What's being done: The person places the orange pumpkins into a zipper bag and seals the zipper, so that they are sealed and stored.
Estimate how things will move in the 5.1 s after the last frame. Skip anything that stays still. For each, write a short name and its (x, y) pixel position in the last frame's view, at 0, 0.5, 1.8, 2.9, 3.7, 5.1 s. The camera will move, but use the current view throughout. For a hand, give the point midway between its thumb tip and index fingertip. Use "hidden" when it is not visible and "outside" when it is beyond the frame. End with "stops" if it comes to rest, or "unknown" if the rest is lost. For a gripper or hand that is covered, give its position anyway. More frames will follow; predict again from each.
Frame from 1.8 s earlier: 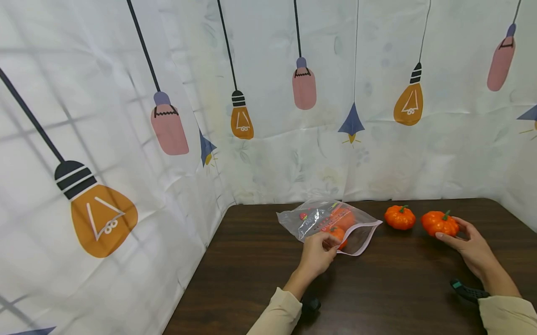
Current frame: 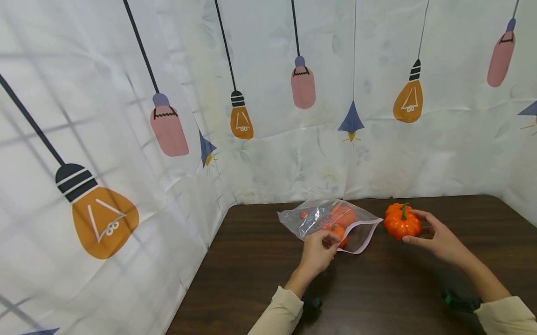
small orange pumpkin: (403, 224) (392, 230) (367, 242) (351, 243) (348, 240) (338, 236)
right hand: (404, 225) (394, 231) (367, 243) (348, 242) (343, 242) (339, 246)

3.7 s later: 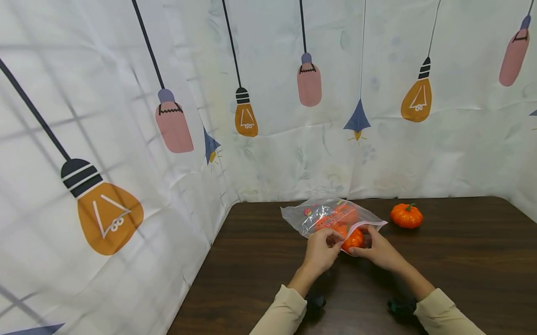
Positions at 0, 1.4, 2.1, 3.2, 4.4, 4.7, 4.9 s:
small orange pumpkin: (352, 240) (343, 236) (338, 232) stops
right hand: (347, 242) (343, 246) (345, 244) (380, 228) (417, 224) stops

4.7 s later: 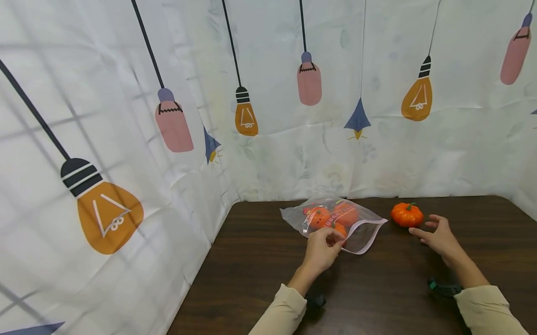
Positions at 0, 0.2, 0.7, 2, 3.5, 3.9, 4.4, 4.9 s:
right hand: (420, 222) (419, 222) (413, 219) (407, 216) (412, 222) stops

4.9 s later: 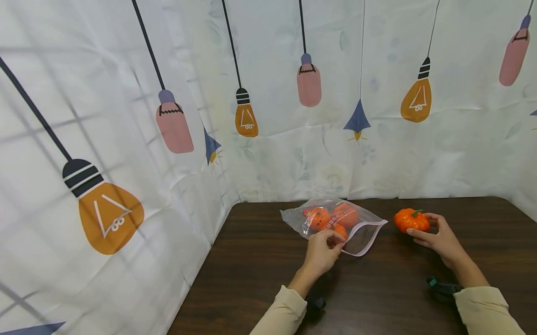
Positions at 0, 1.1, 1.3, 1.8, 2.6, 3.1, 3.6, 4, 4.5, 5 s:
small orange pumpkin: (411, 221) (408, 218) (406, 218) (402, 217) (392, 222) (387, 228) (382, 233) (377, 242) (370, 245) (364, 241)
right hand: (411, 224) (409, 221) (407, 221) (403, 219) (394, 225) (388, 230) (382, 235) (378, 244) (369, 245) (363, 242)

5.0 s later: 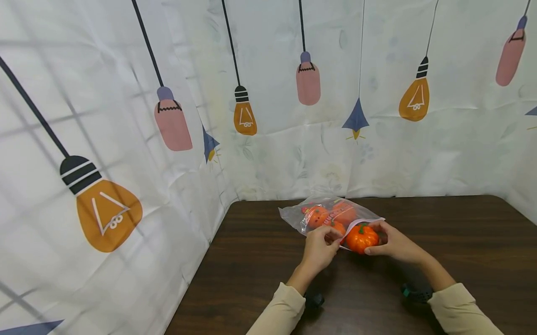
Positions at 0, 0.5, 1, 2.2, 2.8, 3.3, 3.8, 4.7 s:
small orange pumpkin: (336, 228) (336, 228) (336, 228) (336, 228) (336, 228) (336, 228) (336, 228) (324, 224)
small orange pumpkin: (362, 239) (361, 237) (362, 234) (359, 231) (351, 225) stops
right hand: (361, 240) (359, 239) (360, 236) (364, 239) (356, 237) (354, 237) (358, 234) (360, 224)

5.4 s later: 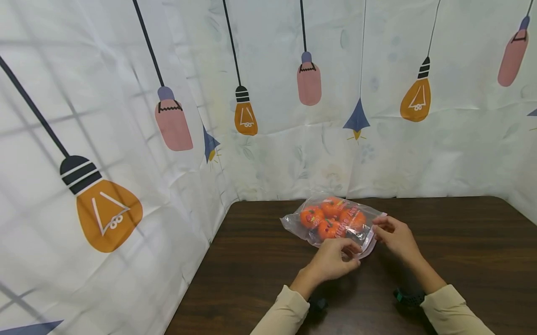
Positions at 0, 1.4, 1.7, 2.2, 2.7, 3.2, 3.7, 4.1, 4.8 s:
left hand: (354, 261) (348, 267) (349, 265) (349, 260) (348, 255) (348, 253) stops
right hand: (368, 227) (366, 237) (363, 244) (359, 259) (356, 256) (356, 254) (356, 254) (356, 254) (363, 252)

